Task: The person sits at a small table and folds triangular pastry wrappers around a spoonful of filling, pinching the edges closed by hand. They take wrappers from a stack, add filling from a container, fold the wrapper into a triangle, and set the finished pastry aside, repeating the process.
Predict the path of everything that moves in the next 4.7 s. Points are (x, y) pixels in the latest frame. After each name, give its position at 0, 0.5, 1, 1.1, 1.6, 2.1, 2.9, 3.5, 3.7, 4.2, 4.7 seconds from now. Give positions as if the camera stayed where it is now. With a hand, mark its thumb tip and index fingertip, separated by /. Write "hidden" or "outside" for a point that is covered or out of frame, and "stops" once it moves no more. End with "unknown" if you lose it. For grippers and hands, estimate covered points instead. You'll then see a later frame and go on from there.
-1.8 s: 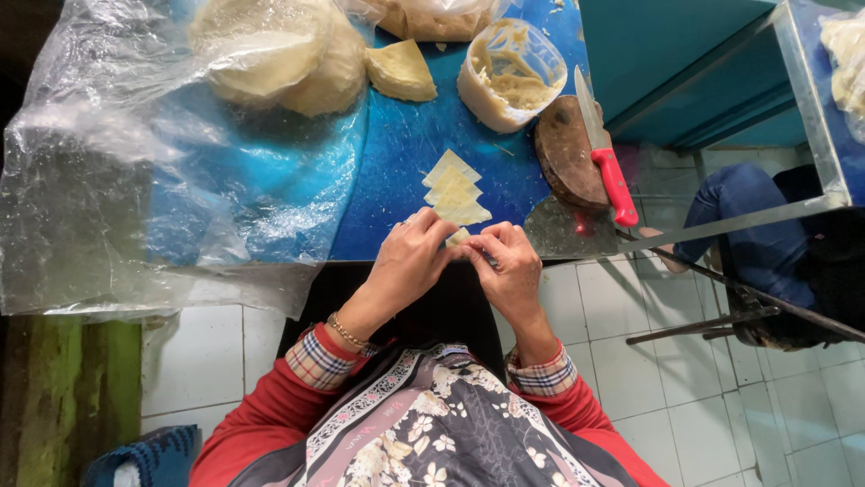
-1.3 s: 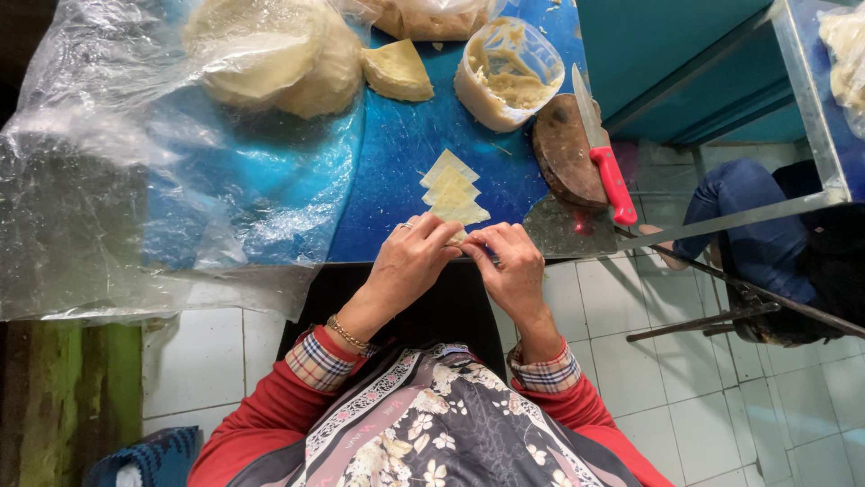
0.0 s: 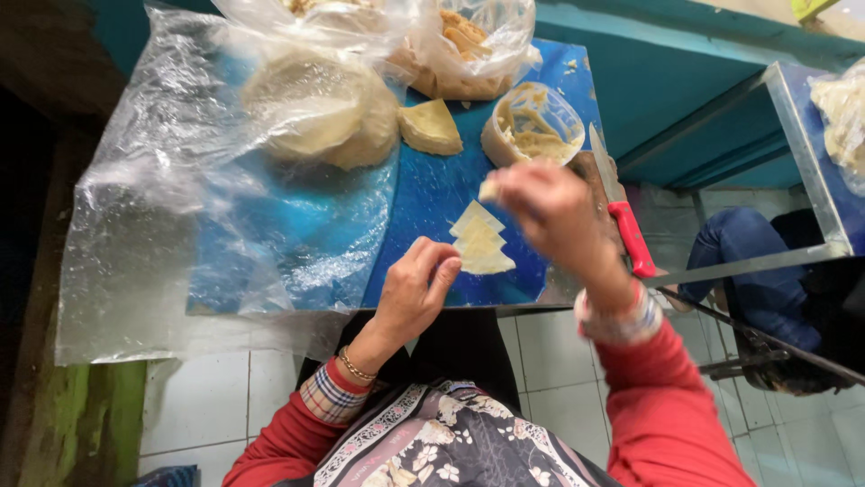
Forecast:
left hand: (457, 262)/(454, 262) (455, 269)/(450, 258) (464, 278)/(459, 265) (462, 275)/(456, 265) (467, 282)/(460, 271) (457, 269)/(461, 259) (461, 263)/(462, 253) stops

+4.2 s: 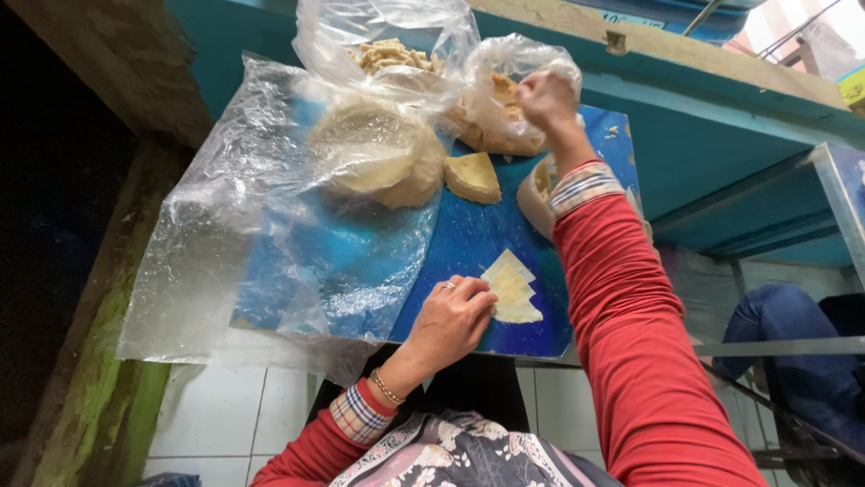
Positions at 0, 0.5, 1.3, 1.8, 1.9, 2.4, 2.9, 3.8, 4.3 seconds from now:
small cream plastic spoon: hidden (552, 100) (551, 96) (550, 94) (545, 102) (523, 288) (525, 295) (507, 91) hidden
right hand: (518, 87)/(519, 88) (572, 89)/(570, 91) (513, 88)/(512, 92) (576, 89)/(571, 95) (576, 101)/(569, 107) (558, 282)/(550, 280) (552, 296)/(550, 289) (529, 91)/(528, 93) (527, 120)/(532, 106)

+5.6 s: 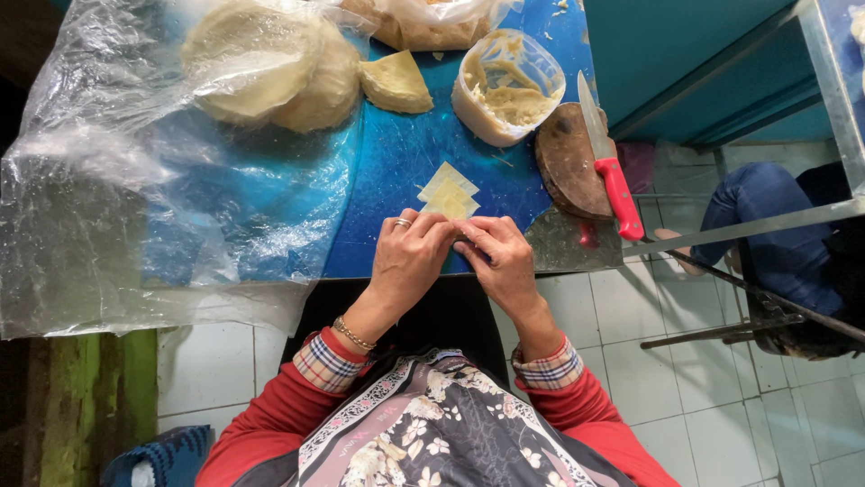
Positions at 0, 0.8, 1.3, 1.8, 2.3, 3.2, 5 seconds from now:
triangular pastry wrapper: (456, 221) (453, 215) (450, 210) (449, 211) (455, 209) (456, 246) hidden
left hand: (450, 236)/(452, 230) (445, 211)/(438, 209) (449, 217)/(442, 219) (435, 209)/(431, 208) (449, 189)/(446, 184) (447, 255)/(444, 255) (429, 226)/(425, 220)
right hand: (459, 244)/(459, 221) (461, 224)/(458, 217) (456, 213)/(461, 209) (458, 211)/(461, 206) (459, 219)/(461, 213) (462, 252)/(466, 245) outside

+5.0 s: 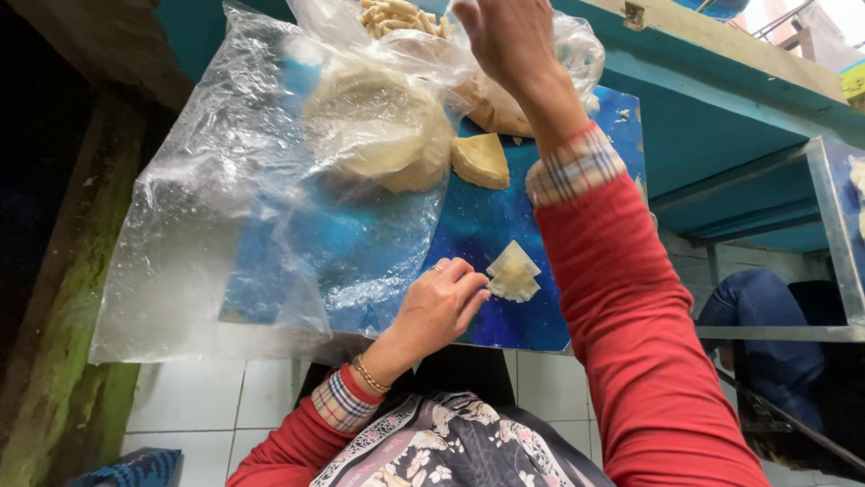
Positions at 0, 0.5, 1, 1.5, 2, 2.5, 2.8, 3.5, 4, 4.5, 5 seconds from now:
small cream plastic spoon: hidden hidden hidden hidden hidden hidden hidden (554, 75) (561, 180) (525, 263) (521, 265)
left hand: (486, 294)/(481, 288) (487, 306)/(486, 289) (477, 294)/(479, 278) (489, 299)/(495, 268) (491, 301)/(496, 273) (492, 307)/(494, 277) (490, 307)/(491, 278) (487, 302)/(485, 280) (480, 286)/(484, 266) (489, 290)/(511, 266) (491, 295)/(509, 275)
right hand: (456, 7)/outside (574, 234)/(579, 219) (565, 217)/(570, 210) (535, 270)/(507, 245) (572, 223)/(579, 179) (552, 85)/(551, 81) (536, 67)/(537, 63) (585, 77)/(575, 75) (606, 185)/(594, 185) (565, 265)/(554, 260) (563, 266)/(553, 259)

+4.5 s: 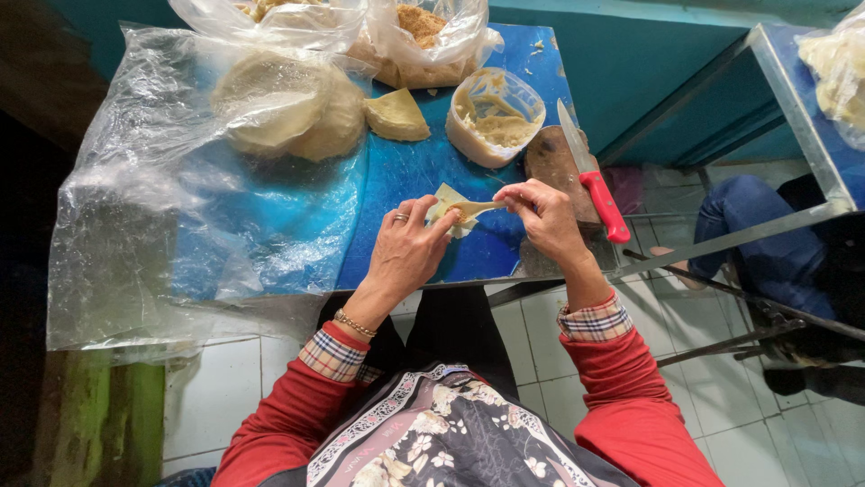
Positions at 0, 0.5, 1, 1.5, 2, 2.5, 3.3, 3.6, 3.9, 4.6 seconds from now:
triangular pastry wrapper: (461, 226) (461, 226) (461, 226) (461, 226) (461, 226) (461, 226) (452, 221) (452, 221) (454, 225) (444, 223)
small cream plastic spoon: (473, 208) (470, 210) (503, 80) hidden hidden hidden hidden hidden hidden hidden
left hand: (443, 240)/(455, 212) (445, 245)/(455, 221) (429, 232)/(428, 226) (438, 237)/(433, 222) (432, 234)/(437, 215) (432, 233)/(434, 218) (438, 230)/(426, 228) (437, 230)/(429, 228) (444, 231)/(438, 223) (421, 228)/(428, 218)
right hand: (511, 201)/(500, 199) (509, 202)/(498, 197) (556, 75)/(544, 77) (454, 42)/(449, 19) (473, 212)/(445, 197) (520, 164)/(505, 139) (473, 224)/(481, 214) (470, 225)/(478, 209) (466, 234)/(473, 213) (453, 234)/(449, 224)

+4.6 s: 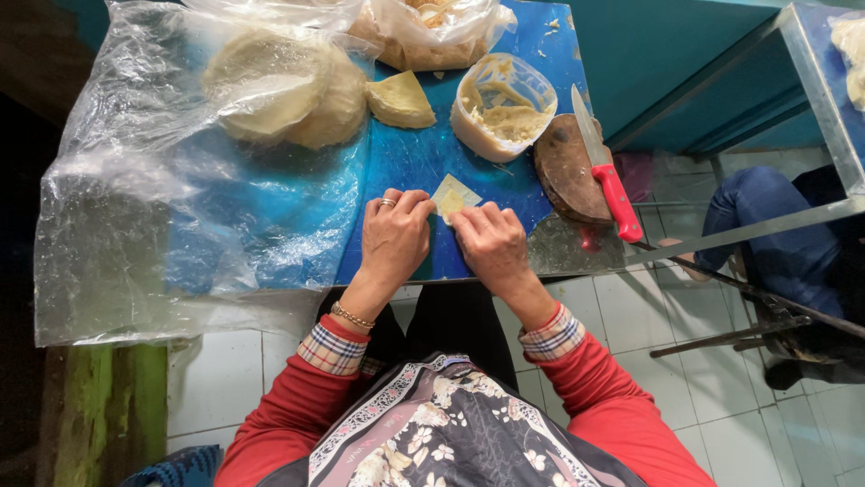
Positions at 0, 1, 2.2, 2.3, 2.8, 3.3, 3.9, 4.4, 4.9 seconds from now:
triangular pastry wrapper: (447, 215) (455, 240) (458, 235) (458, 241) (459, 250) (460, 241) (387, 37) hidden hidden
left hand: (423, 219)/(431, 208) (453, 261)/(448, 254) (452, 242)/(448, 244) (452, 245)/(446, 247) (452, 255)/(449, 256) (453, 242)/(452, 240) (441, 228)/(443, 212) (440, 229)/(441, 218) (434, 217)/(433, 214)
right hand: (456, 225)/(452, 215) (460, 251)/(464, 243) (464, 249)/(467, 242) (462, 254)/(466, 249) (465, 254)/(471, 246) (472, 254)/(468, 237) (417, 48)/(417, 35) (446, 176)/(446, 167) (524, 157)/(522, 140)

